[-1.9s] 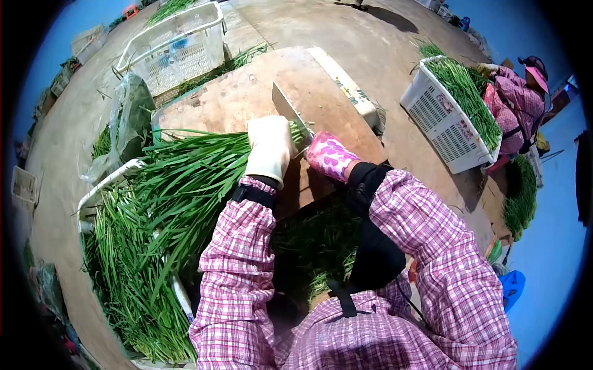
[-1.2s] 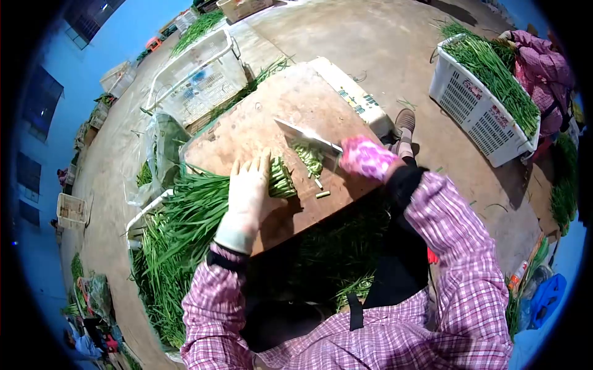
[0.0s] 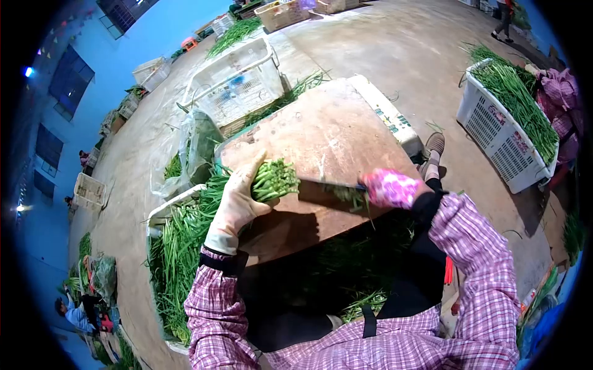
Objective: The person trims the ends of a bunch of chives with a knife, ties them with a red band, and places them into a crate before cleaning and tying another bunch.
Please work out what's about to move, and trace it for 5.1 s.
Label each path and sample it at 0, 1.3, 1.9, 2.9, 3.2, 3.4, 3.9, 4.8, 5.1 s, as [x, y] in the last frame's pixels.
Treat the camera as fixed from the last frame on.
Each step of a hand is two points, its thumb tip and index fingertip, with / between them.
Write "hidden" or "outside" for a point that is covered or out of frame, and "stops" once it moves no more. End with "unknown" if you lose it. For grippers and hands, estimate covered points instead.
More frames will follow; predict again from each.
cleaver with black handle: [334, 191] [351, 148] [363, 154] stops
thick chive bundle with red band: [227, 194] [238, 198] [232, 195] [281, 204] [274, 184] [303, 175] [293, 185] [247, 205] [228, 214]
left hand: [274, 202]/[265, 151] [274, 215]/[264, 170] [218, 291]/[210, 260] [267, 240]/[281, 223] [264, 230]/[275, 205] [293, 234]/[310, 202] [306, 231]/[315, 205] [270, 249]/[251, 232] [257, 258]/[247, 234]
right hand: [371, 194]/[368, 189] [319, 187]/[319, 155] [274, 217]/[279, 205] [384, 235]/[357, 239] [329, 274]/[319, 248] [383, 268]/[365, 250] [404, 233]/[404, 229] [387, 248]/[394, 247] [317, 242]/[320, 231]

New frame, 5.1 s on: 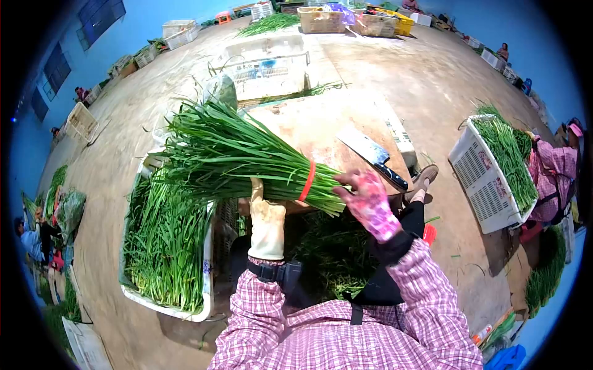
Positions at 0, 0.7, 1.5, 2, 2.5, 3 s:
thick chive bundle with red band: [248, 159] [343, 145] [479, 341] outside outside hidden
left hand: [282, 189]/[275, 170] [344, 176]/[350, 150] [459, 237]/[460, 229] [419, 197]/[427, 197] [414, 196]/[418, 191] [419, 214]/[415, 200]
right hand: [335, 190]/[339, 182] [417, 217]/[415, 200] [498, 360]/[501, 349] unknown

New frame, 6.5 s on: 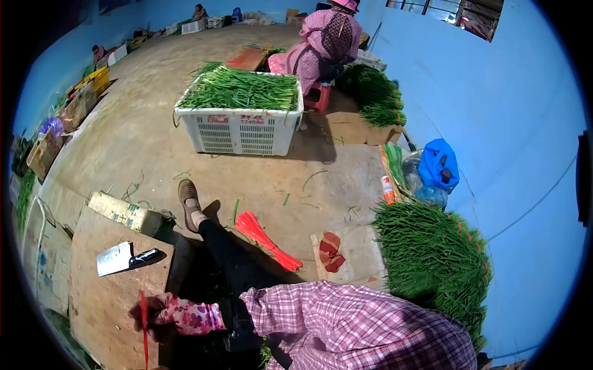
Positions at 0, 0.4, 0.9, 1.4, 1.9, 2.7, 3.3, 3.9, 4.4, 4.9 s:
red tie band: [145, 328] [158, 333] [153, 339] [163, 315] [150, 334] [150, 344] [135, 338] [120, 319] [121, 323] [116, 323]
left hand: outside outside/[144, 367] outside outside outside/[114, 368] outside outside [107, 357]/[100, 348] [132, 355]/[119, 346] outside
right hand: [148, 317]/[133, 312] [161, 306]/[144, 303] [152, 288]/[149, 295] [149, 273]/[147, 279] [145, 274]/[140, 284] [136, 285]/[128, 283] [121, 302]/[124, 304] [96, 275]/[95, 266] [118, 324]/[118, 321] [118, 321]/[110, 324]

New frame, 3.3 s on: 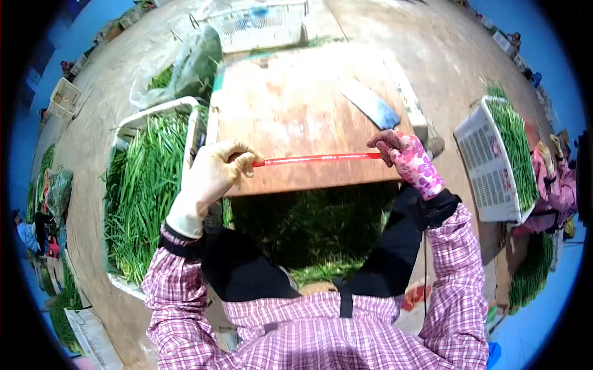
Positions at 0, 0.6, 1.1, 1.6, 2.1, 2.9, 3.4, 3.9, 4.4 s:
red tie band: [318, 158] [309, 128] [303, 129] [303, 122] [290, 117] [309, 121] stops
left hand: [250, 156]/[256, 158] [253, 121]/[254, 107] [278, 153]/[281, 134] [227, 162]/[228, 142] [136, 277]/[134, 270] [130, 281]/[122, 272] stops
right hand: [378, 144]/[372, 146] [364, 94]/[365, 88] [309, 129]/[312, 127] [322, 131]/[310, 121] [298, 137]/[279, 129] [176, 282]/[167, 277] [166, 277]/[164, 271] [167, 276]/[168, 274] [177, 275]/[175, 273]

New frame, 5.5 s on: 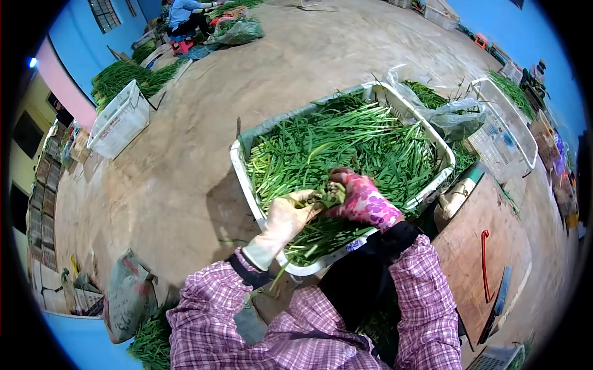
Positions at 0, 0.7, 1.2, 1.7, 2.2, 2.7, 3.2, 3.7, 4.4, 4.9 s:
loose handful of chives: [329, 203] [333, 211] [342, 209] [362, 202] [521, 141] [492, 285] hidden [440, 366] [371, 335] [416, 333]
left hand: [320, 208]/[315, 193] [321, 217]/[318, 219] [304, 222]/[296, 221] [344, 235]/[338, 206] [371, 216]/[361, 183] [431, 242]/[494, 269] unknown
right hand: [331, 210]/[332, 180] [332, 217]/[330, 193] [342, 211]/[341, 189] [355, 197]/[360, 168] [527, 99]/[535, 84] [447, 347]/[451, 339] unknown

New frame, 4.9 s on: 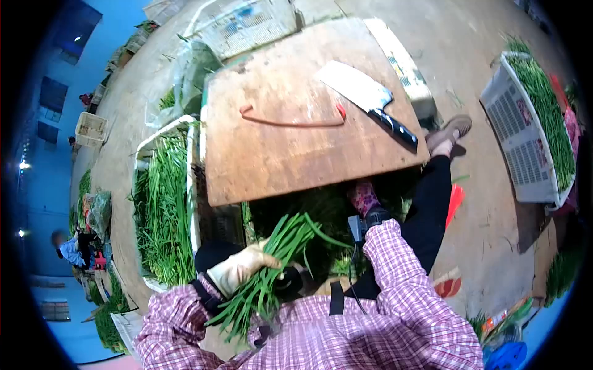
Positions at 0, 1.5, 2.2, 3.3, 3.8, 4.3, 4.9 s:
loose handful of chives: [269, 266] [252, 255] [246, 255] [243, 260] [240, 266] [247, 267] [239, 255]
left hand: [284, 267]/[288, 248] [253, 273]/[250, 233] [236, 284]/[234, 238] [222, 268]/[251, 248] [212, 271]/[242, 257] [214, 273]/[242, 258] [212, 271]/[232, 247]
right hand: [349, 192]/[351, 183] [321, 197]/[320, 183] [290, 216]/[299, 209] [302, 217]/[312, 209] [318, 222]/[315, 218] [309, 228]/[310, 222] [338, 195]/[331, 187]

